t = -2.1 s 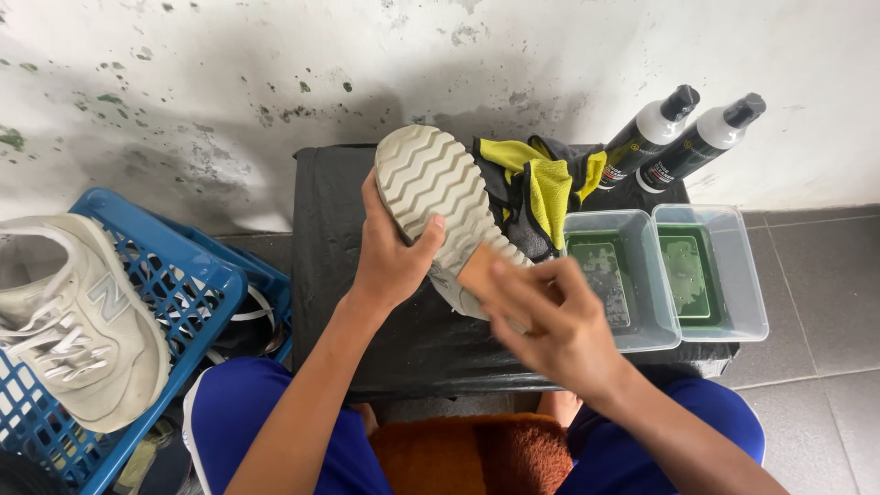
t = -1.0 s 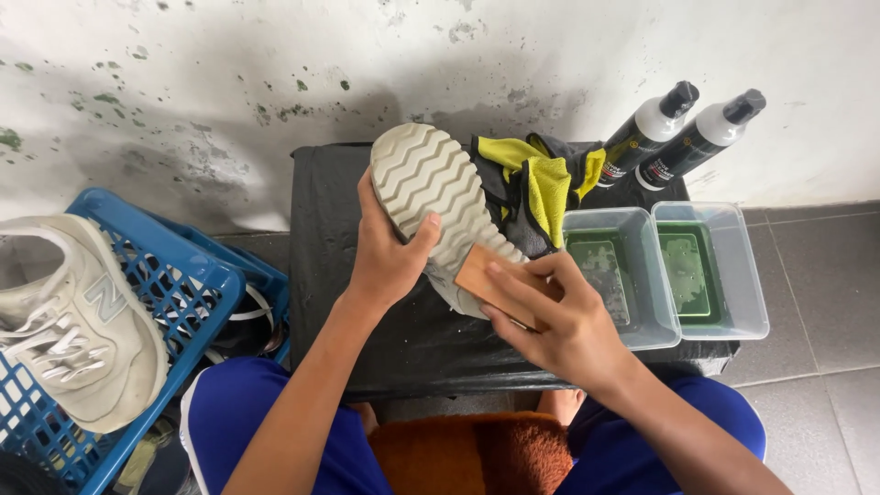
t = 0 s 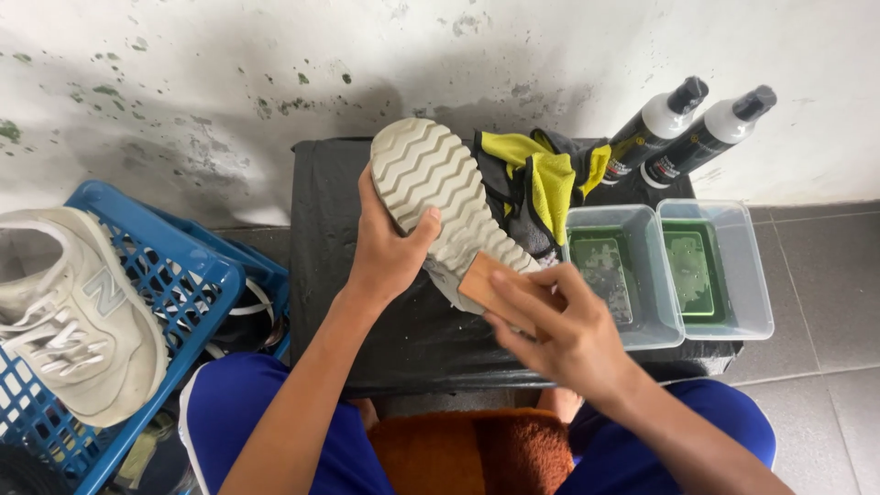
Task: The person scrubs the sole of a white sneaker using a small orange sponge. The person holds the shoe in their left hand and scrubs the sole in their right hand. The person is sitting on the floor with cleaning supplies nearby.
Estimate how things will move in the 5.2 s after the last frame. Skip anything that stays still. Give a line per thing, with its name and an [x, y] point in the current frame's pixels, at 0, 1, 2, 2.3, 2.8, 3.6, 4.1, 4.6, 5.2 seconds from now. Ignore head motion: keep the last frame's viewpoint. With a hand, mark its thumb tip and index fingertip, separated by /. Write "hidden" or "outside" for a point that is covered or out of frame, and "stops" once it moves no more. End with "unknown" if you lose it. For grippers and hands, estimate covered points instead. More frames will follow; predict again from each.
small orange scrubbing block: [500, 292] [492, 296] [499, 297] [518, 284] [533, 266] [508, 294] [528, 268] [540, 263] [522, 281]
left hand: [432, 211]/[393, 154] [430, 210]/[396, 154] [431, 207]/[395, 154] [428, 208]/[396, 155] [427, 207]/[390, 154] [427, 206]/[391, 154] [424, 205]/[391, 156] [422, 186]/[390, 158] [422, 186]/[395, 155]
right hand: [497, 313]/[498, 272] [491, 317]/[495, 271] [498, 317]/[502, 270] [514, 305]/[521, 260] [518, 294]/[525, 252] [503, 314]/[507, 270] [512, 295]/[521, 253] [521, 286]/[535, 244] [512, 310]/[518, 265]

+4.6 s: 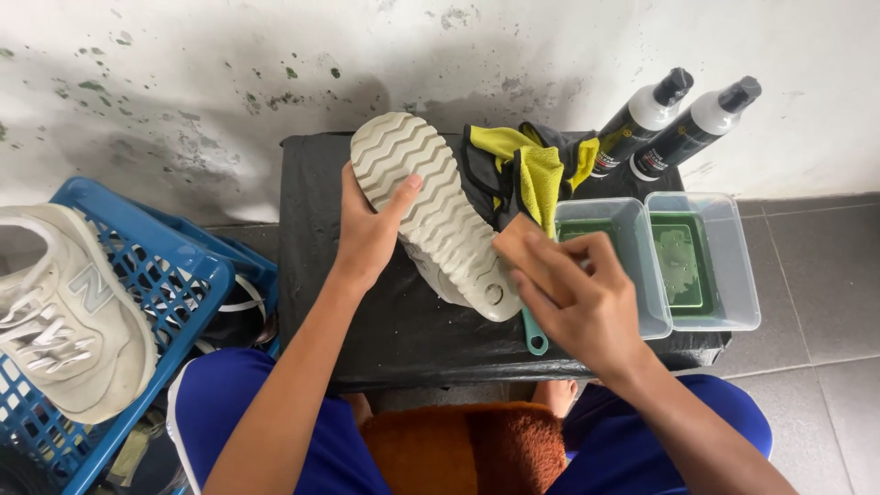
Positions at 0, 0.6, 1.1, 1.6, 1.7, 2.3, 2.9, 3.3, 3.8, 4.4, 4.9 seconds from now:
white sneaker with zigzag sole: [435, 212] [431, 209] [434, 209] [435, 209] [434, 208] [435, 209] [435, 210] [436, 209] [431, 211] [425, 298] [429, 301]
small orange scrubbing block: [532, 254] [514, 273] [512, 291] [532, 273] [526, 277] [534, 274] [532, 272] [508, 298] [519, 281] [534, 267] [494, 277]
left hand: [414, 180]/[382, 153] [414, 179]/[386, 150] [416, 179]/[385, 149] [419, 181]/[386, 153] [417, 180]/[387, 152] [416, 181]/[386, 152] [419, 181]/[386, 153] [419, 180]/[384, 149] [392, 174]/[378, 145] [429, 182]/[469, 205] [418, 182]/[467, 194]
right hand: [514, 278]/[526, 235] [505, 303]/[510, 257] [504, 315]/[511, 269] [513, 302]/[522, 260] [510, 309]/[519, 266] [520, 303]/[531, 264] [512, 304]/[523, 261] [503, 322]/[509, 277] [506, 309]/[512, 263] [523, 292]/[536, 247] [486, 308]/[494, 261]

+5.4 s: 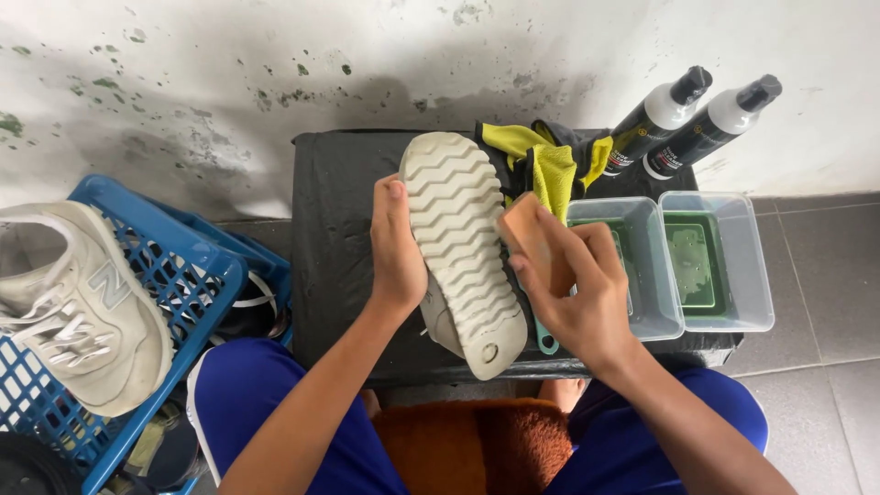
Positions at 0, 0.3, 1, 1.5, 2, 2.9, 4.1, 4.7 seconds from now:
small orange scrubbing block: [532, 241] [524, 245] [526, 245] [529, 250] [518, 266] [518, 253] [534, 248] [537, 236]
left hand: [391, 186]/[424, 185] [433, 216]/[430, 183] [461, 226]/[436, 165] [466, 225]/[440, 170] [467, 225]/[441, 170] [461, 224]/[438, 173] [453, 220]/[439, 169] [451, 224]/[437, 167]
right hand: [510, 267]/[541, 212] [504, 274]/[523, 222] [514, 270]/[527, 226] [515, 273]/[526, 229] [511, 284]/[522, 238] [507, 276]/[520, 230] [516, 269]/[527, 227] [526, 245]/[539, 208]

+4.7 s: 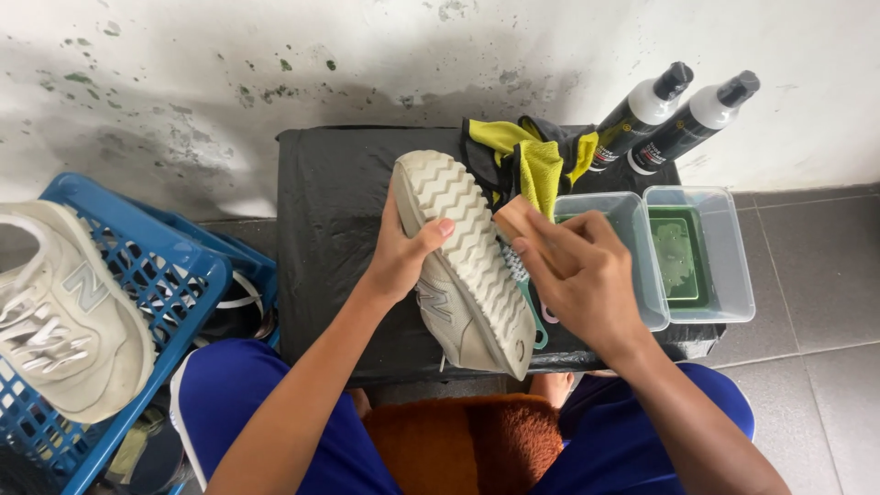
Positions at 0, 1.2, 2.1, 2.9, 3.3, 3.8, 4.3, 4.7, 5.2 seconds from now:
small orange scrubbing block: [532, 237] [529, 235] [521, 248] [507, 273] [519, 262] [511, 269] [523, 252] [539, 236] [524, 250]
left hand: [446, 226]/[432, 169] [448, 227]/[439, 173] [450, 226]/[438, 176] [447, 227]/[434, 173] [442, 217]/[439, 177] [438, 221]/[435, 178] [439, 223]/[434, 179] [432, 227]/[442, 183] [428, 229]/[440, 177]
right hand: [522, 246]/[534, 209] [516, 256]/[527, 217] [504, 273]/[514, 233] [497, 296]/[509, 246] [504, 286]/[514, 241] [506, 286]/[514, 242] [508, 275]/[518, 233] [528, 253]/[539, 213] [513, 268]/[523, 226]

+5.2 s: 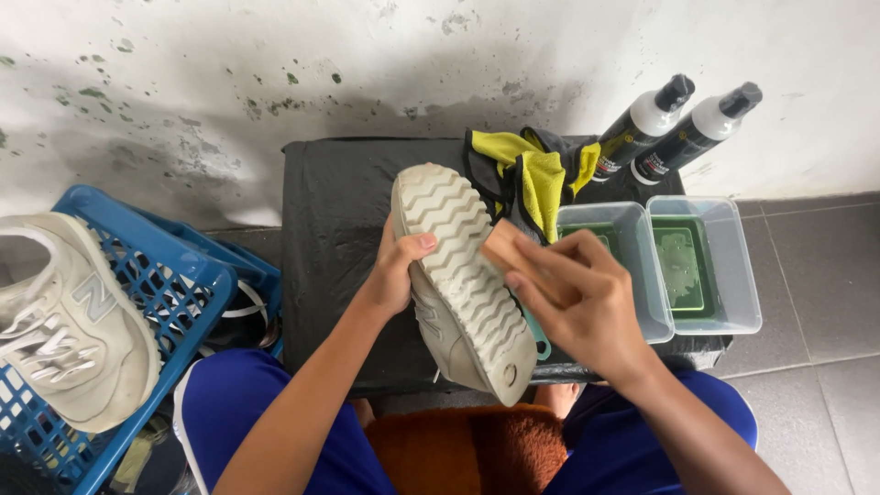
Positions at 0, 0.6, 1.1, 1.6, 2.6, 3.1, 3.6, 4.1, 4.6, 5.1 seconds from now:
white sneaker with zigzag sole: [461, 282] [455, 273] [454, 275] [455, 273] [448, 268] [449, 268] [445, 263] stops
small orange scrubbing block: [521, 260] [514, 266] [505, 277] [522, 259] [503, 286] [518, 268] [504, 292] [520, 268] stops
left hand: [426, 239]/[438, 187] [419, 230]/[419, 189] [418, 233]/[419, 187] [424, 233]/[421, 193] [412, 231]/[410, 186] [413, 230]/[408, 191] [408, 224]/[403, 188] stops
right hand: [511, 278]/[520, 235] [502, 288]/[511, 242] [499, 295]/[508, 251] [507, 287]/[515, 247] [497, 310]/[505, 265] [501, 296]/[510, 254] [500, 312]/[506, 268] [507, 292]/[513, 251] [501, 297]/[504, 252] [506, 296]/[514, 256]

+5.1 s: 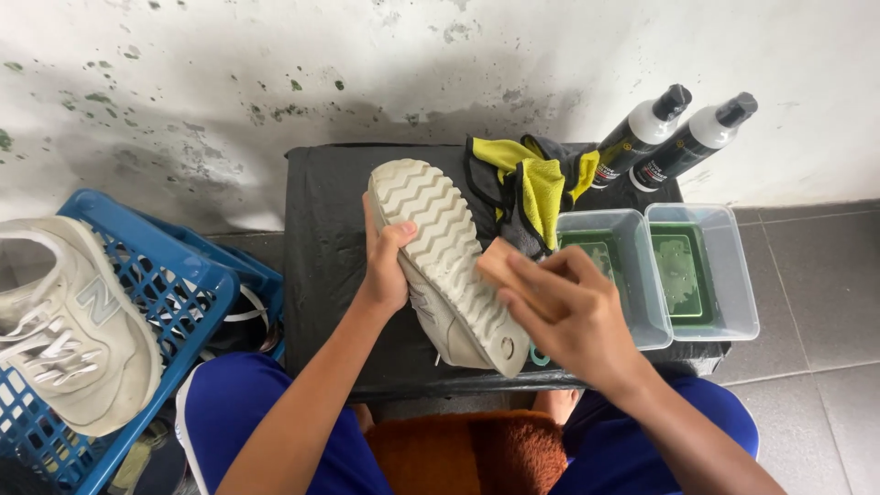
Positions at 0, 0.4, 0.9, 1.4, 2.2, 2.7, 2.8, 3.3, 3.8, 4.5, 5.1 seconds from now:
white sneaker with zigzag sole: [445, 265] [450, 266] [453, 268] [457, 268] [438, 254] [437, 254] [436, 254] [437, 252] [433, 251] [435, 251] [440, 248]
small orange scrubbing block: [518, 276] [519, 269] [524, 265] [511, 279] [515, 269] [518, 275] [519, 271] [521, 277] [520, 294] [520, 300] [536, 291]
left hand: [406, 229]/[406, 191] [412, 233]/[411, 188] [421, 230]/[413, 189] [433, 233]/[418, 190] [392, 201]/[396, 172] [401, 205]/[398, 170] [397, 203]/[396, 169] [398, 204]/[397, 170] [393, 202]/[395, 166] [396, 202]/[396, 169] [394, 200]/[402, 171]
right hand: [508, 300]/[516, 260] [510, 292]/[518, 250] [509, 293]/[516, 251] [503, 302]/[505, 259] [501, 295]/[506, 256] [503, 297]/[509, 255] [510, 295]/[517, 256] [507, 298]/[512, 259] [514, 307]/[517, 267] [508, 330]/[509, 288] [522, 314]/[527, 273]

